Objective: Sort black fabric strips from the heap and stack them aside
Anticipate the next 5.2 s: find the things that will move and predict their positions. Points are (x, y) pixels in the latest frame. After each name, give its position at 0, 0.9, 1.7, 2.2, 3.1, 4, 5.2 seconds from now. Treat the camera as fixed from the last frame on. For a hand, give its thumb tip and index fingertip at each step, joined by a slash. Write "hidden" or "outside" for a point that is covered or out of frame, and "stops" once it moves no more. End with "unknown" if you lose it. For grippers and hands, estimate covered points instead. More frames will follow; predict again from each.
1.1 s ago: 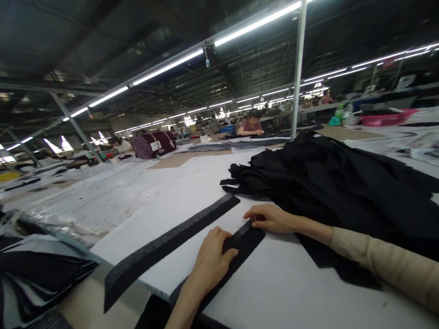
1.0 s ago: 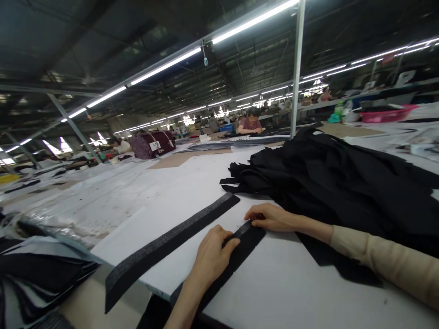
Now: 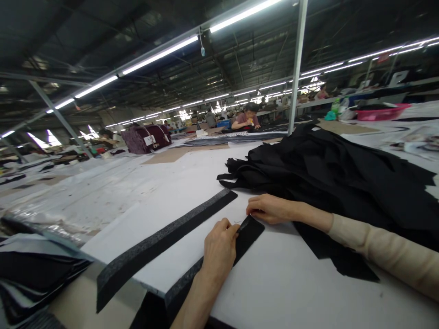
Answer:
black fabric strip with grey edge: (199, 276) (195, 282) (203, 266) (199, 271) (215, 289) (220, 297) (221, 287)
left hand: (234, 232)/(242, 229) (232, 234)/(243, 236) (243, 221)/(250, 222) (232, 231)/(240, 232) (208, 250)/(218, 250) (201, 274)/(212, 272) (207, 243)/(209, 241)
right hand: (254, 214)/(248, 218) (252, 218)/(256, 226) (262, 209)/(250, 210) (266, 211)/(252, 215) (261, 216)/(232, 222) (251, 220)/(226, 229) (250, 222)/(226, 229)

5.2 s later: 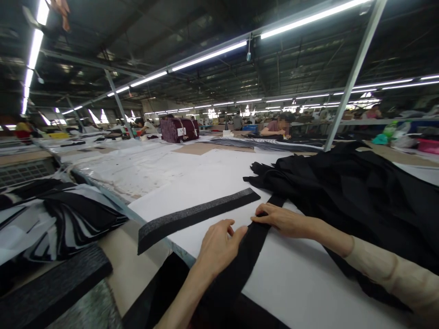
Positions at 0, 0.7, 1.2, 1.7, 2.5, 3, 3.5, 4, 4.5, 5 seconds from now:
black fabric strip with grey edge: (241, 265) (245, 258) (238, 266) (251, 244) (249, 254) (257, 235) (267, 216) (266, 221) (266, 224) (266, 259)
left hand: (238, 224)/(236, 225) (232, 250)/(238, 250) (221, 265)/(228, 260) (241, 235)/(244, 238) (231, 252)/(237, 253) (221, 264)/(228, 266) (227, 250)/(232, 254) (223, 249)/(224, 249) (216, 252)/(223, 258) (201, 220)/(204, 217)
right hand: (274, 221)/(250, 221) (271, 231)/(243, 231) (254, 251)/(234, 245) (266, 225)/(244, 222) (253, 252)/(235, 239) (252, 261)/(235, 247) (246, 253)/(233, 244) (248, 250)/(231, 239) (240, 268)/(225, 251) (244, 237)/(239, 226)

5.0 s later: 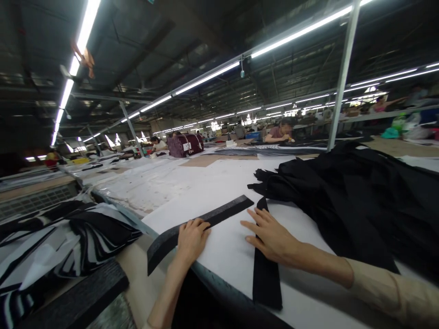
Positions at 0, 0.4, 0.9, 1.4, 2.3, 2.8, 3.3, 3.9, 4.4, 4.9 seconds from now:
black fabric strip with grey edge: (265, 260) (285, 270) (317, 248) stops
black fabric strip with grey edge: (199, 222) (196, 220) (225, 242) (223, 232) (211, 229) (207, 221) (203, 231) (191, 249) (125, 279) outside
left hand: (208, 229)/(211, 226) (192, 224)/(190, 221) (223, 249)/(225, 241) (210, 232)/(210, 225) (264, 237)/(264, 234) (253, 222)/(250, 226) (243, 212)/(244, 216) (221, 204)/(225, 211) unknown
right hand: (247, 242)/(242, 232) (264, 258)/(239, 244) (282, 212)/(275, 213) (270, 225)/(268, 227) (263, 220)/(260, 217) (261, 199)/(256, 216) (260, 194)/(249, 205) (228, 202)/(235, 211) (242, 178)/(241, 179) (238, 181)/(240, 173)

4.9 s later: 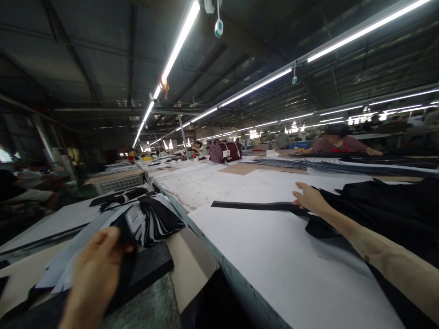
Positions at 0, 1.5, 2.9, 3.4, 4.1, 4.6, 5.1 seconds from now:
black fabric strip with grey edge: (125, 270) (263, 281) (269, 289) (268, 292) (292, 297) (286, 309) (299, 311)
left hand: (124, 224)/(130, 229) (304, 268)/(317, 275) (311, 267)/(321, 263) (311, 269)/(323, 280) (291, 269)/(305, 281) (289, 276)/(299, 278) (298, 266)/(307, 273)
right hand: (288, 196)/(291, 188) (344, 256)/(332, 254) (342, 263)/(337, 268) (350, 266)/(341, 269) (356, 271)/(330, 266) (356, 288)/(306, 270) (350, 258)/(318, 249)

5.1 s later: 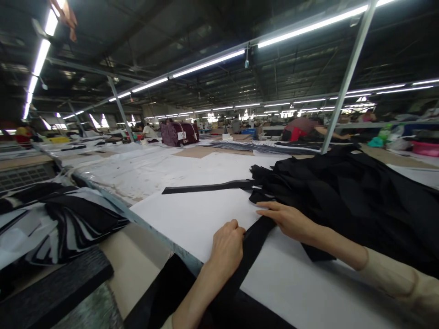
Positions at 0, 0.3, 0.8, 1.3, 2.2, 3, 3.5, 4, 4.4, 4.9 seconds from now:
black fabric strip with grey edge: (240, 267) (240, 270) (244, 263) (242, 272) (234, 258) (236, 260) (243, 250) (244, 248) (238, 255) (241, 247)
left hand: (241, 232)/(247, 235) (242, 235)/(245, 237) (239, 240)/(245, 243) (230, 258)/(237, 256) (232, 241)/(237, 242) (229, 248)/(232, 249) (233, 241)/(238, 241) (235, 242)/(238, 246) (217, 267)/(223, 262) (214, 270)/(224, 262)
right hand: (275, 215)/(256, 214) (267, 225)/(254, 224) (268, 232)/(249, 229) (259, 243)/(244, 235) (260, 230)/(246, 221) (247, 252)/(231, 241) (259, 219)/(254, 214) (251, 238)/(237, 232) (250, 247)/(235, 238) (243, 272)/(228, 256)

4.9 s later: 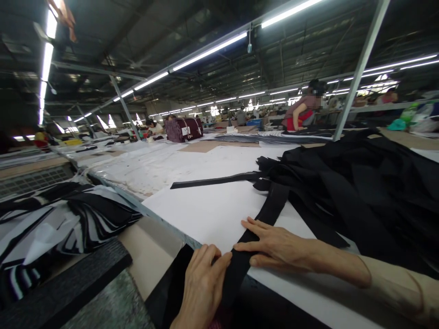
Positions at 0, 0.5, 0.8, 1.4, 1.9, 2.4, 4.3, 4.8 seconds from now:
black fabric strip with grey edge: (250, 238) (266, 207) (265, 210) (266, 210) (266, 209) (248, 218) (281, 189) (283, 188)
black fabric strip with grey edge: (218, 180) (218, 180) (218, 180) (218, 180) (218, 180) (218, 180) (178, 200) (197, 210)
left hand: (224, 259)/(233, 253) (242, 232)/(247, 231) (235, 242)/(241, 244) (229, 245)/(234, 251) (220, 247)/(226, 252) (238, 240)/(248, 235) (197, 202)/(195, 195) (199, 237)/(199, 230)
right hand: (253, 262)/(237, 247) (258, 231)/(244, 226) (257, 236)/(242, 230) (257, 244)/(240, 237) (250, 258)/(234, 244) (270, 310)/(257, 307) (283, 189)/(272, 187) (247, 208)/(236, 201)

